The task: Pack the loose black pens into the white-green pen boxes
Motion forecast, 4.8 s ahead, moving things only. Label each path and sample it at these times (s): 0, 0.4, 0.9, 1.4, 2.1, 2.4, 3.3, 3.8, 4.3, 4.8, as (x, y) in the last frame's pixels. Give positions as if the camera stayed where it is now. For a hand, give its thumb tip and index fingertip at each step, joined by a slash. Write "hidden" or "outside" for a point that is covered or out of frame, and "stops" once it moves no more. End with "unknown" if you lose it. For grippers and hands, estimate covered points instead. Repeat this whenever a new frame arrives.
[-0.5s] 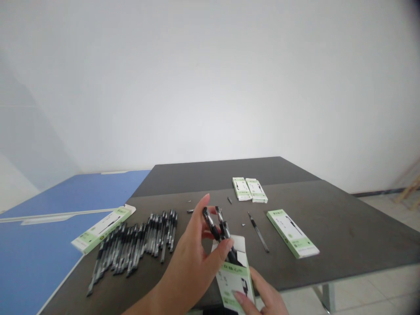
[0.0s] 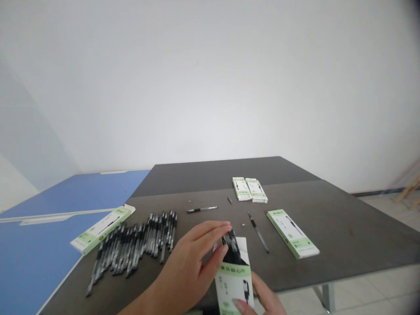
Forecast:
white-green pen box: (231, 273) (228, 265) (224, 256) (226, 256) (219, 255) (220, 256) (221, 257) (258, 260) (299, 243) (323, 234)
left hand: (222, 248)/(232, 231) (222, 250)/(234, 226) (216, 247)/(211, 212) (222, 264)/(222, 233) (215, 242)/(221, 240) (217, 251)/(224, 240) (215, 266)/(232, 254) (203, 249)/(208, 232) (194, 257)/(201, 253) (193, 261)/(201, 264)

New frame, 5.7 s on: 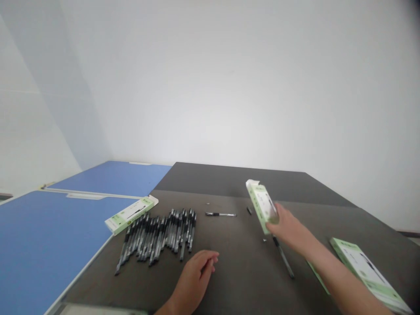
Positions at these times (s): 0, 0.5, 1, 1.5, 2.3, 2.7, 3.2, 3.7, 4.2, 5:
white-green pen box: (262, 207) (243, 243) (248, 253) (248, 253) (248, 253) (245, 249) (243, 257) (239, 272) (236, 277) (241, 275)
bunch of black pens: hidden (190, 232) (190, 225) (195, 222) (210, 243) (210, 242) (212, 270) (212, 236) (214, 239) (226, 225)
left hand: (211, 262)/(219, 259) (166, 241)/(171, 235) (167, 251)/(174, 246) (176, 246)/(181, 240) (219, 239)/(221, 244) (219, 242)/(224, 250) (229, 267)/(236, 270) (227, 234)/(231, 238) (228, 237)/(233, 243) (241, 235)/(241, 232)
right hand: (270, 224)/(275, 209) (229, 254)/(237, 239) (188, 230)/(193, 222) (197, 237)/(197, 225) (236, 249)/(213, 241) (239, 250)/(252, 234) (243, 274)/(259, 251) (240, 289)/(260, 265) (234, 291)/(256, 268) (237, 285)/(261, 265)

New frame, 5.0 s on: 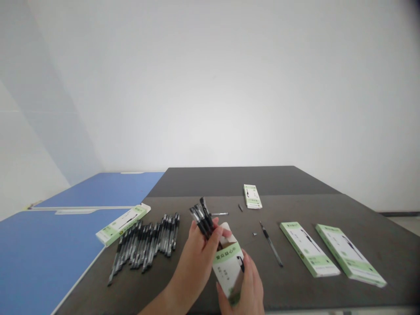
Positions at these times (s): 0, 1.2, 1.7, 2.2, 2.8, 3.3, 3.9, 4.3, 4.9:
white-green pen box: (230, 269) (243, 256) (240, 257) (241, 255) (241, 255) (242, 257) (227, 269) (227, 270) (234, 265)
bunch of black pens: (171, 234) (171, 234) (184, 226) (190, 225) (189, 241) (186, 233) (190, 216) (200, 221) (221, 231)
left hand: (222, 230)/(224, 228) (167, 230)/(163, 235) (185, 235)/(179, 231) (191, 232)/(188, 226) (198, 236)/(195, 245) (192, 230)/(197, 235) (203, 214)/(208, 216) (214, 223)/(223, 225) (236, 250)/(227, 211)
right hand: (226, 279)/(246, 256) (232, 271)/(260, 249) (232, 271)/(257, 248) (233, 271)/(258, 247) (233, 270)/(258, 247) (235, 271)/(259, 249) (225, 285)/(243, 258) (226, 280)/(245, 258) (225, 279)/(250, 255)

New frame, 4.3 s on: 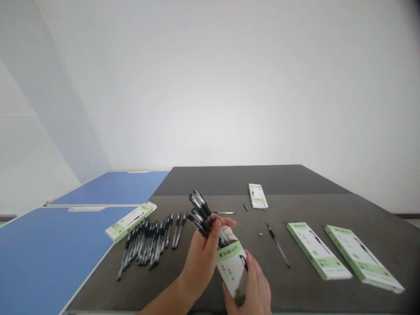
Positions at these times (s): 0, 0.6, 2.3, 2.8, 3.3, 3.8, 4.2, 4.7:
white-green pen box: (233, 269) (240, 265) (266, 256) (256, 241) (225, 208) (216, 222) (212, 230) (214, 230)
bunch of black pens: (206, 220) (227, 230) hidden hidden hidden hidden hidden hidden
bunch of black pens: (176, 230) (176, 230) (211, 229) (201, 236) (194, 237) (200, 233) (207, 235) (207, 232)
left hand: (220, 222)/(229, 224) (242, 249)/(232, 210) (211, 224)/(208, 219) (209, 232)/(205, 227) (201, 233)/(199, 231) (205, 229)/(203, 228) (211, 227)/(210, 226) (212, 228)/(210, 227)
right hand: (232, 279)/(251, 258) (231, 278)/(256, 255) (255, 268)/(285, 249) (247, 252)/(269, 229) (223, 208)/(223, 200) (213, 221)/(213, 216) (208, 228)/(208, 222) (214, 236)/(207, 223)

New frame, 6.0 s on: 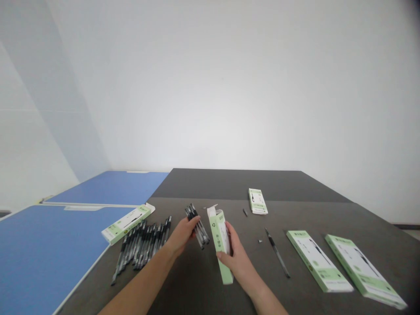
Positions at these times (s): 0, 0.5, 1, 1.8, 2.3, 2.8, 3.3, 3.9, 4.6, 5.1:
white-green pen box: (220, 245) (220, 268) (226, 267) (233, 275) (234, 267) (242, 245) (230, 257) (221, 252) (225, 256) (235, 285)
bunch of black pens: (198, 226) (198, 217) (201, 226) (220, 240) hidden hidden hidden hidden hidden hidden
pen cap: (245, 213) (245, 213) (245, 213) (245, 213) (245, 213) (245, 213) (245, 213) (245, 213) (235, 218) (229, 230)
left hand: (200, 216)/(202, 221) (205, 211)/(203, 219) (211, 224)/(210, 234) (227, 247)/(232, 222) (225, 253)/(237, 243) (197, 238)/(207, 227) (225, 274)/(227, 254) (214, 250)/(216, 240) (206, 268)/(213, 253) (209, 298)/(219, 273)
right hand: (219, 255)/(225, 223) (227, 290)/(234, 252) (229, 288)/(242, 255) (229, 289)/(249, 261) (229, 280)/(248, 253) (238, 263)/(257, 237) (228, 274)/(245, 248) (243, 238)/(249, 227) (236, 224)/(239, 221) (231, 236)/(230, 241)

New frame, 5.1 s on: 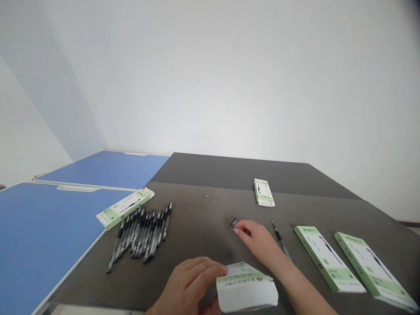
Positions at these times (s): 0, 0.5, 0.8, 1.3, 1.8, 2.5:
white-green pen box: (245, 287) (243, 269) (253, 283) (248, 306) outside (256, 302)
left hand: (214, 297)/(227, 273) (212, 273)/(211, 244) (214, 275)/(225, 269) (206, 286)/(224, 293) (218, 310)/(235, 314) (215, 263)/(216, 267)
right hand: (237, 229)/(235, 233) (248, 281)/(240, 259) (266, 306)/(247, 278) outside/(245, 304) outside outside/(252, 303)

